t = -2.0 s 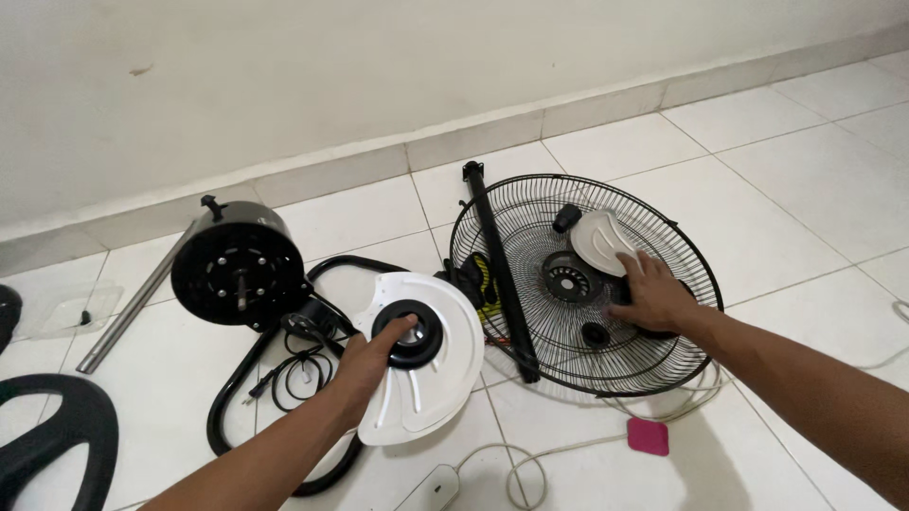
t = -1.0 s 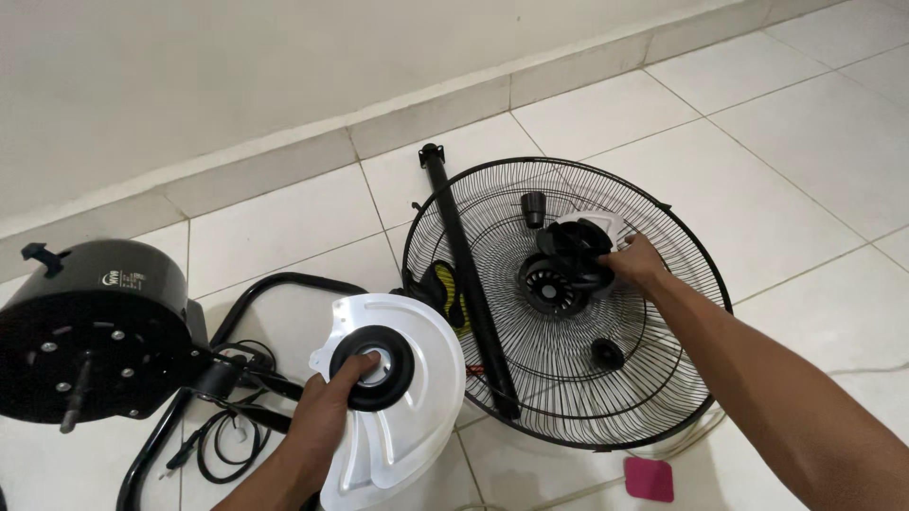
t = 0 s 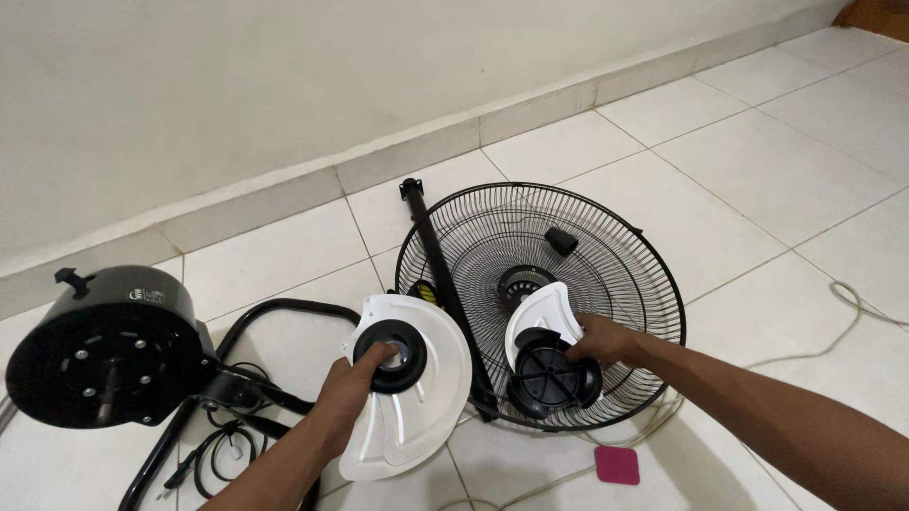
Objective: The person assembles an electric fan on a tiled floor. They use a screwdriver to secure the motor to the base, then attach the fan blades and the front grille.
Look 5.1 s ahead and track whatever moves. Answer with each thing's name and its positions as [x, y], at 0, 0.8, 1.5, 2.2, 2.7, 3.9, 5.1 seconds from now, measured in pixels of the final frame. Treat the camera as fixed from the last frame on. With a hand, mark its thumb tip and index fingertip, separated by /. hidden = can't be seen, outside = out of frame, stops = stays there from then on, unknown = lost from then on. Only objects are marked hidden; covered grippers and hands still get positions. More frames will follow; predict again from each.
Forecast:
stack of white fan blades with black round cap: [406, 383] [425, 376] [424, 364] [437, 319] [436, 319] [419, 334] [361, 261]
white fan blade with black ribbed plastic hub: [550, 352] [563, 271] [546, 259] [583, 281] [576, 311] [584, 290] [621, 311]
rear wire fan grille with open center ring: [534, 298] [534, 298] [534, 298] [539, 292] [533, 294] [535, 323] [476, 222]
left hand: [390, 348]/[399, 364] [410, 347]/[414, 355] [410, 335]/[418, 342] [419, 291]/[423, 315] [429, 294]/[418, 315] [411, 302]/[419, 325] [369, 226]/[353, 255]
right hand: [569, 358]/[564, 338] [574, 272]/[569, 256] [564, 257]/[557, 245] [598, 281]/[586, 276] [593, 304]/[576, 286] [603, 288]/[593, 285] [643, 297]/[632, 302]

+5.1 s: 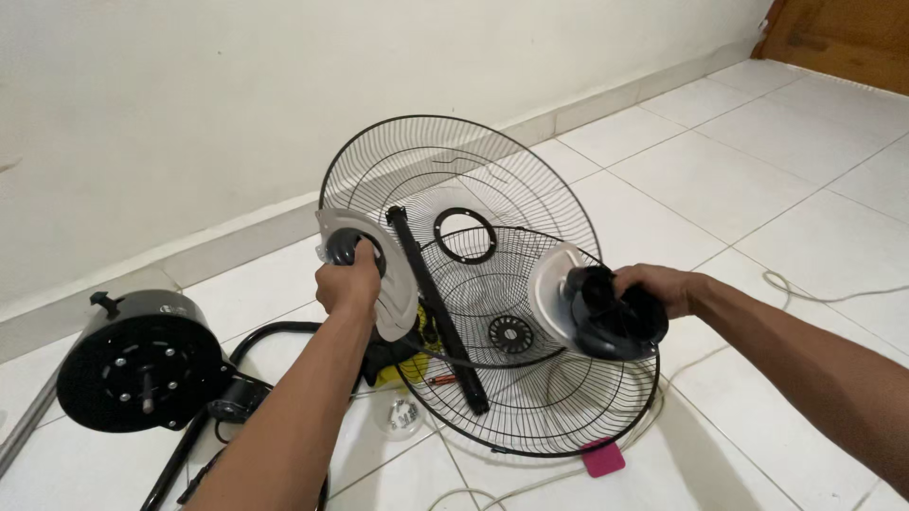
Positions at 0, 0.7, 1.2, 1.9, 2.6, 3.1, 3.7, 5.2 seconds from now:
stack of white fan blades with black round cap: [369, 270] [310, 293] [414, 292] [485, 327] hidden hidden [432, 352] [432, 352]
white fan blade with black ribbed plastic hub: [596, 304] [550, 319] [525, 281] stops
rear wire fan grille with open center ring: [463, 237] [389, 211] [491, 205] [694, 146] [357, 181] [356, 166] [188, 247] [221, 347]
left hand: [370, 243]/[355, 271] [289, 270]/[293, 308] [392, 266]/[406, 287] [484, 284]/[435, 300] [153, 190]/[172, 164] outside outside outside
right hand: [615, 291]/[606, 297] [571, 275]/[581, 285] [621, 233]/[610, 224] [791, 227]/[797, 216] [515, 147]/[500, 125] [500, 113]/[484, 103] [359, 191]/[352, 190] [347, 274]/[353, 257]

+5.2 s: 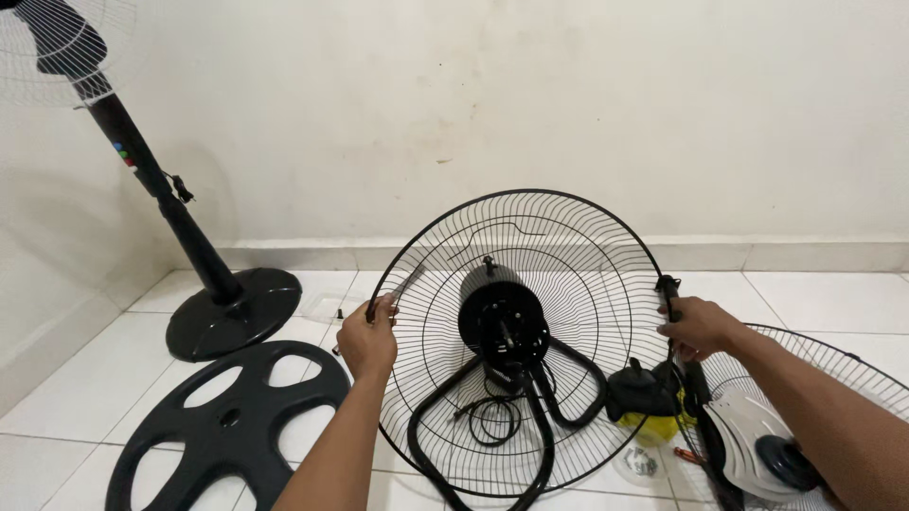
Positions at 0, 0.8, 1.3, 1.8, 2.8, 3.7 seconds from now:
rear wire fan grille with open center ring: [511, 338] [514, 333] [515, 340] [519, 342] [514, 307] [512, 317]
left hand: [387, 298]/[391, 306] [397, 281]/[382, 285] [416, 285]/[388, 254] [506, 343]/[482, 324] [495, 350]/[471, 280] [506, 370]/[479, 296]
right hand: [659, 329]/[662, 318] [633, 318]/[644, 316] [628, 279]/[633, 270] [622, 264]/[625, 250] [642, 232]/[626, 242] [616, 228]/[604, 236]

